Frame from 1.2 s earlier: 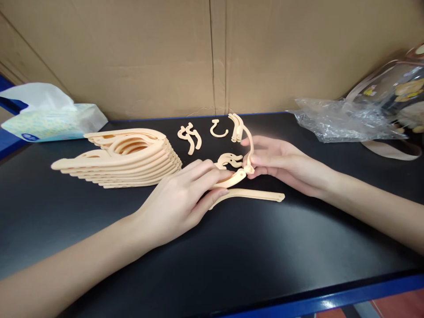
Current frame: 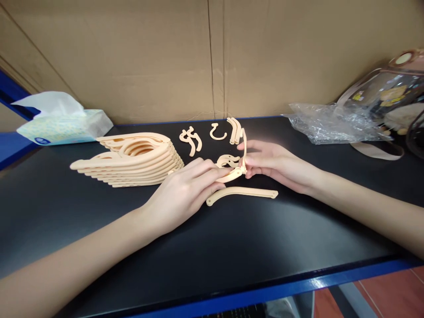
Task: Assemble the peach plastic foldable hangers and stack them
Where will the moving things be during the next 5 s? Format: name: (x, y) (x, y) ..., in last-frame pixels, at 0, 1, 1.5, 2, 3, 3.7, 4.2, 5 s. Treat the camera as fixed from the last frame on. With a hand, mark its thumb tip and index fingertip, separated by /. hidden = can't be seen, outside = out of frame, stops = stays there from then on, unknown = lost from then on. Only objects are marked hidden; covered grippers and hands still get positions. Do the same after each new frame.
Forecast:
peach plastic hanger hook: (244, 148) (245, 152) (246, 152) (246, 152) (232, 144) (217, 148) (225, 155) (224, 156)
peach long hanger arm: (222, 179) (226, 182) (226, 183) (228, 183) (201, 193) (190, 201) (191, 209) (192, 213)
peach long hanger arm: (241, 191) (241, 191) (241, 191) (241, 191) (241, 192) (244, 178) (239, 182) (236, 189)
left hand: (221, 186)/(231, 173) (213, 186)/(232, 175) (215, 185)/(232, 177) (218, 186)/(233, 178) (219, 193)/(225, 176) (218, 173)/(221, 179) (224, 178)/(234, 181) (226, 188)/(234, 184)
right hand: (242, 160)/(236, 149) (242, 167)/(236, 153) (241, 167)/(238, 152) (239, 167)/(236, 151) (236, 201)/(230, 187) (239, 188)/(244, 186) (240, 188)/(235, 181) (239, 196)/(231, 183)

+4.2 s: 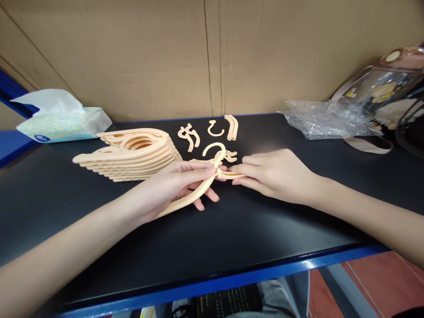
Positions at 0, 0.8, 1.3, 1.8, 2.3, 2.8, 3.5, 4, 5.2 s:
peach plastic hanger hook: (221, 148) (221, 148) (222, 149) (225, 149) (228, 149) (230, 151) (238, 153) (236, 153) (246, 150)
peach long hanger arm: (189, 199) (190, 202) (190, 201) (195, 193) (200, 190) (196, 184) (158, 179) (156, 178) (249, 182)
peach long hanger arm: (235, 175) (232, 181) (233, 183) (232, 184) (232, 185) (234, 184) (246, 174) (241, 161) (248, 144)
left hand: (220, 170)/(230, 173) (222, 179)/(230, 176) (221, 181)/(230, 180) (222, 179)/(228, 189) (222, 181)/(227, 193) (222, 184)/(217, 198) (226, 190)/(202, 198) (224, 189)/(204, 199) (223, 187)/(225, 181)
right hand: (236, 180)/(232, 174) (235, 187)/(227, 176) (236, 188)/(229, 181) (235, 187)/(227, 182) (235, 189)/(229, 187) (236, 189)/(231, 190) (244, 162)/(239, 154) (248, 155)/(241, 144) (257, 147)/(252, 146)

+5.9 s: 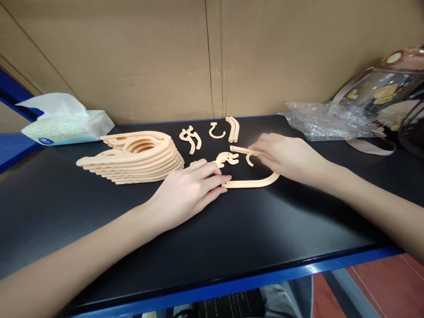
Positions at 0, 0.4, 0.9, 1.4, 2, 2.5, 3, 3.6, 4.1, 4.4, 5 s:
peach plastic hanger hook: (249, 158) (247, 156) (246, 156) (252, 152) (255, 144) (252, 144) (251, 141) (250, 140) (248, 149) (246, 154) (243, 159)
peach long hanger arm: (253, 184) (252, 181) (240, 181) (243, 172) (246, 169) (250, 170) (246, 172) (244, 173) (243, 180) (240, 182) (239, 183)
peach long hanger arm: (250, 152) (248, 151) (245, 150) (258, 149) (261, 139) (261, 138) (260, 132) (258, 129) (254, 140) (253, 145) (250, 152)
peach short notched hanger tip: (222, 161) (222, 161) (222, 161) (221, 161) (218, 166) (213, 181) (214, 170) (214, 179) (215, 183) (216, 186) (216, 189)
left hand: (225, 188)/(230, 181) (223, 187)/(231, 180) (214, 179)/(226, 175) (208, 175)/(217, 167) (197, 165)/(212, 156) (226, 180)/(205, 182) (218, 173)/(214, 179) (227, 185)/(212, 189) (227, 189)/(211, 187) (225, 187)/(211, 186) (222, 188)/(207, 188)
right hand: (258, 153)/(251, 154) (257, 152)/(249, 153) (244, 181)/(246, 170) (250, 176)/(246, 176) (254, 172)/(252, 174) (241, 178)/(245, 166) (243, 177)/(242, 170) (241, 177)/(246, 174) (241, 182)/(248, 181) (239, 185)/(248, 184) (237, 188)/(248, 189)

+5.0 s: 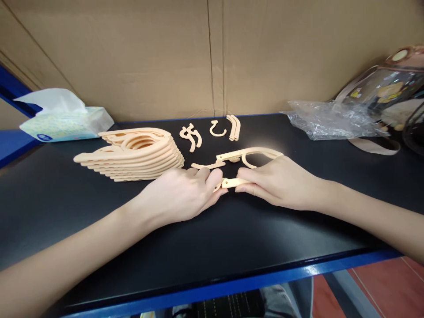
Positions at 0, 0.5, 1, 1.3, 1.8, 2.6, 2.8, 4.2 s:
peach plastic hanger hook: (244, 157) (245, 157) (245, 157) (241, 155) (238, 144) (241, 136) stops
peach long hanger arm: (240, 182) (240, 181) (240, 181) (240, 184) (248, 170) (252, 174) (253, 171) (242, 179)
peach long hanger arm: (251, 150) (251, 149) (251, 149) (247, 147) (239, 139) (246, 128) stops
peach short notched hanger tip: (217, 187) (215, 187) (215, 189) (215, 192) (213, 184) (216, 150) (216, 143) (242, 170)
left hand: (223, 186)/(207, 186) (222, 185)/(207, 185) (221, 186)/(206, 189) (224, 193)/(212, 194) (219, 185)/(219, 179) (216, 186)/(223, 184) (207, 174)/(226, 173) (215, 187)/(233, 179)
right hand: (238, 187)/(249, 188) (237, 186)/(249, 186) (237, 186)/(248, 186) (240, 188)/(247, 189) (251, 157)/(247, 157) (257, 141)/(247, 142) (257, 140)/(248, 141) (252, 152)/(252, 154)

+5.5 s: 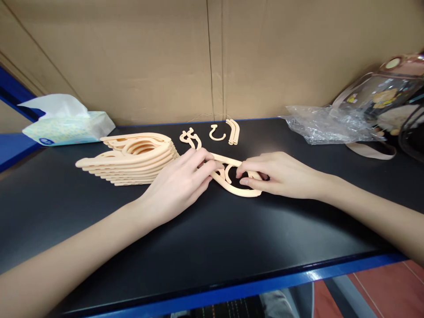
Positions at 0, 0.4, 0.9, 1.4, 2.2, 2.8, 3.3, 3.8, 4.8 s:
peach plastic hanger hook: (228, 171) (229, 166) (230, 167) (240, 178) (234, 172) (235, 171) (235, 171) (235, 171) (224, 171)
peach long hanger arm: (232, 189) (233, 182) (234, 195) (224, 197) (213, 172) (215, 183) (215, 183) (215, 183) (211, 161)
peach long hanger arm: (234, 163) (235, 158) (239, 161) (248, 180) (255, 192) (257, 191) (257, 191) (257, 191) (236, 188)
peach short notched hanger tip: (221, 173) (221, 166) (218, 168) (220, 170) (219, 165) (218, 164) (218, 164) (218, 164) (219, 160)
peach short notched hanger tip: (223, 160) (223, 160) (223, 160) (223, 160) (223, 160) (223, 160) (223, 160) (223, 160) (278, 161)
left hand: (210, 176)/(220, 170) (217, 176)/(217, 161) (225, 192)/(227, 185) (222, 191)/(225, 187) unknown
right hand: (244, 183)/(242, 183) (242, 184)/(238, 180) (239, 189)/(237, 181) (246, 171)/(262, 183) (244, 174)/(271, 179) (243, 173)/(250, 180) (243, 169)/(244, 175) (244, 164)/(242, 167) (275, 143)/(270, 147)

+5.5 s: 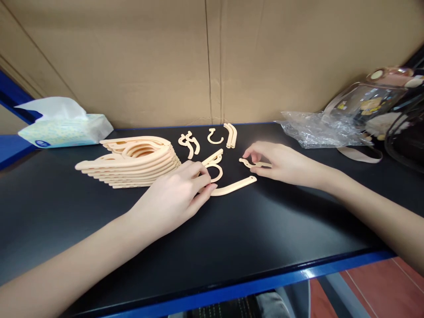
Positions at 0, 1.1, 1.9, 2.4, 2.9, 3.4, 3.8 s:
peach long hanger arm: (207, 162) (213, 159) (213, 159) (217, 159) (218, 159) (219, 159) (221, 159)
peach long hanger arm: (229, 188) (223, 177) (225, 180) stops
peach short notched hanger tip: (217, 160) (219, 158) (221, 160) (223, 160) (223, 160) (225, 161) (227, 162)
left hand: (214, 185)/(210, 189) (216, 183)/(213, 189) (218, 189)/(218, 193) (218, 187)/(222, 191) (218, 187)/(221, 191) (219, 186)/(223, 188) (219, 187)/(227, 182)
right hand: (251, 168)/(246, 161) (250, 161)/(258, 172) (242, 172)/(250, 177) (245, 170)/(253, 172) (244, 173)/(253, 173) (245, 175)/(253, 176) (246, 176)/(254, 174)

